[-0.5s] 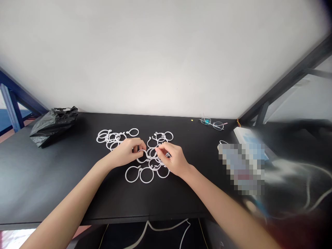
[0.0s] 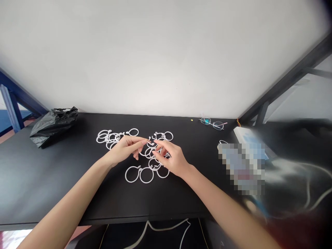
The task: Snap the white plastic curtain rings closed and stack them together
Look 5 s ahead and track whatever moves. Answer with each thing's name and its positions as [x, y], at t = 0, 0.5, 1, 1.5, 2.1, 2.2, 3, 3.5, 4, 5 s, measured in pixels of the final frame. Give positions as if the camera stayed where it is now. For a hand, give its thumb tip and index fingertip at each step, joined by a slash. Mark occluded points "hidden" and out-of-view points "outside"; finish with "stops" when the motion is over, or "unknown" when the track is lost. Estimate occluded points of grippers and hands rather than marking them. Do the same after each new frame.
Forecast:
white plastic curtain ring: [145, 149] [146, 149] [147, 148] [148, 149] [148, 149] [148, 149] [131, 142] stops
white plastic curtain ring: [132, 174] [132, 174] [132, 174] [132, 174] [132, 174] [132, 174] [132, 174] [132, 174] [139, 166] [151, 148]
left hand: [147, 142]/[150, 147] [149, 141]/[151, 148] [151, 146]/[149, 146] [149, 145]/[150, 149] [150, 146]/[150, 151] [151, 145]/[150, 150] [140, 142]/[135, 136] [133, 169]/[139, 165] [143, 162]/[141, 163] [155, 148]/[158, 147]
right hand: [154, 153]/[152, 144] [154, 153]/[152, 153] [154, 152]/[154, 153] [155, 152]/[157, 158] [155, 153]/[158, 159] [156, 152]/[158, 157] [161, 148]/[160, 150] [161, 148]/[160, 149] [158, 150]/[155, 151] [156, 147]/[161, 151]

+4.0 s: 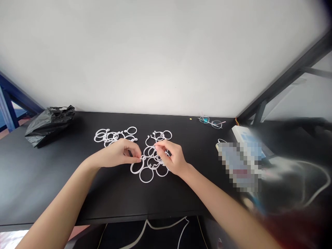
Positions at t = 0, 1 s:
white plastic curtain ring: [137, 165] [150, 147]
left hand: [142, 161]/[140, 162] [154, 147]/[156, 146]

